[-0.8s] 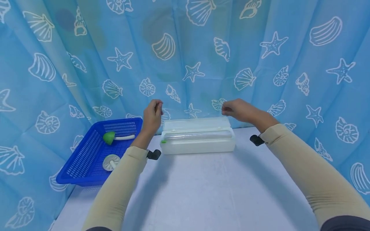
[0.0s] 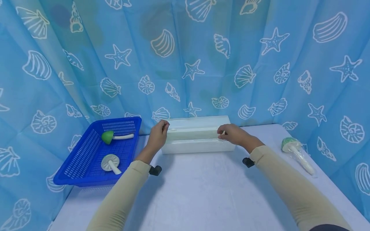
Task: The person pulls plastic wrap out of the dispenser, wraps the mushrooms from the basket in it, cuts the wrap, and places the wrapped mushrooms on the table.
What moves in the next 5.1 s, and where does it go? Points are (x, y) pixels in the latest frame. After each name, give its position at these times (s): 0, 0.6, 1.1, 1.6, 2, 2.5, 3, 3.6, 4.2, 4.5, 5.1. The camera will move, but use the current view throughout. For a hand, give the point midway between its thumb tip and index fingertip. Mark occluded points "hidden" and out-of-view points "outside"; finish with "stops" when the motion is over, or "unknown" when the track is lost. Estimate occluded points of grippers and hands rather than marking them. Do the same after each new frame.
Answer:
clear plastic wrap sheet: (194, 135) (194, 138) (194, 137) (194, 129) (194, 126) (196, 125) (196, 122) (196, 119) (197, 117) (197, 116) (197, 113)
left hand: (173, 124) (173, 125) (173, 126) (169, 120) (167, 116) (169, 116) (168, 112) (166, 106) (166, 98) (165, 96) (164, 89)
right hand: (220, 136) (217, 140) (219, 138) (222, 128) (224, 121) (230, 118) (228, 111) (230, 102) (233, 96) (233, 94) (235, 88)

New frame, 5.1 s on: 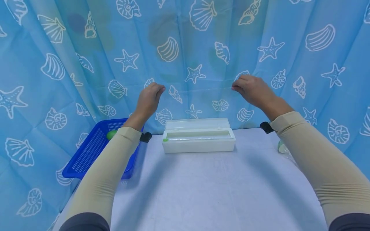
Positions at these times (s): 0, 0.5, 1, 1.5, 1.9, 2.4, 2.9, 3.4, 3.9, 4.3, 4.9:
clear plastic wrap sheet: (199, 113) (198, 110) (197, 108) (199, 106) (199, 105) (201, 106) (206, 118) (209, 153) (205, 178) (206, 180) (205, 183)
left hand: (169, 90) (167, 86) (165, 82) (164, 78) (164, 75) (165, 79) (176, 110) (176, 165) (178, 205) (182, 216) (177, 221)
right hand: (234, 90) (234, 85) (235, 79) (239, 74) (241, 73) (246, 74) (261, 95) (263, 156) (249, 199) (251, 210) (248, 222)

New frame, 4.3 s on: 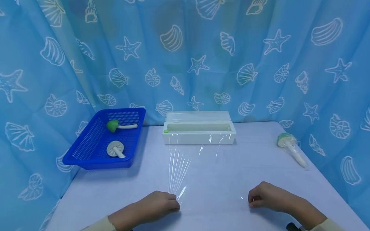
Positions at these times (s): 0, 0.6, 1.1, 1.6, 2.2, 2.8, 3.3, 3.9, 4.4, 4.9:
green-capped mushroom with long white stem: (119, 126) (119, 126) (119, 126) (119, 126) (119, 126) (119, 126) (119, 126) (121, 124) (122, 124) (119, 116)
left hand: (182, 206) (177, 212) (176, 196) (172, 147) (156, 128) (139, 119) (136, 120) (132, 124) (130, 127) (126, 120)
right hand: (250, 202) (247, 213) (245, 196) (234, 144) (238, 123) (235, 122) (233, 125) stops

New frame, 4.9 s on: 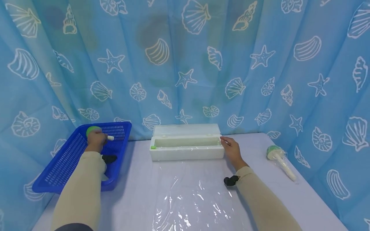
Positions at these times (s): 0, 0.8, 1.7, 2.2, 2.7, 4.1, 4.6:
green-capped mushroom with long white stem: (98, 134) (97, 126) (122, 124) (150, 132) (180, 159) (203, 197) (203, 200)
left hand: (110, 134) (108, 127) (125, 125) (149, 136) (174, 158) (193, 194) (194, 195)

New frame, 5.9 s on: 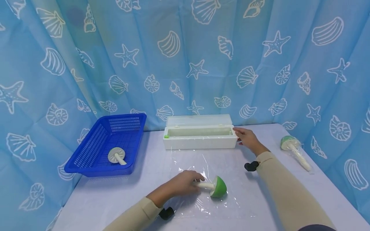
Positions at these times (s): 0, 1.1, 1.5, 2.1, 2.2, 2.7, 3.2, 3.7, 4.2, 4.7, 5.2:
clear plastic wrap sheet: (208, 180) (208, 180) (208, 180) (207, 180) (207, 181) (207, 178) (207, 174) (206, 171) (204, 169) stops
green-capped mushroom with long white stem: (210, 186) (208, 190) (207, 190) (207, 190) (207, 190) (207, 190) (208, 185) (207, 180) (206, 177) stops
left hand: (205, 182) (191, 196) (179, 217) (178, 212) (177, 211) (179, 208) (176, 187) (178, 171) (180, 176) (184, 177) (184, 177)
right hand: (236, 129) (244, 169) (247, 215) (247, 206) (247, 205) (247, 199) (247, 187) (243, 172) (234, 174) (228, 175) (226, 178)

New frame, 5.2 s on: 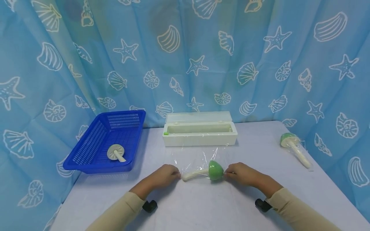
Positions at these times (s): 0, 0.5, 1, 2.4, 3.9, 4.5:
clear plastic wrap sheet: (202, 164) (202, 162) (201, 155) (200, 150) (195, 150) (193, 150)
green-capped mushroom with long white stem: (205, 172) (205, 167) (203, 159) (202, 153) (199, 156) (199, 156)
left hand: (184, 175) (183, 169) (179, 160) (179, 153) (174, 132) (175, 132)
right hand: (225, 175) (227, 166) (227, 157) (224, 148) (203, 132) (192, 132)

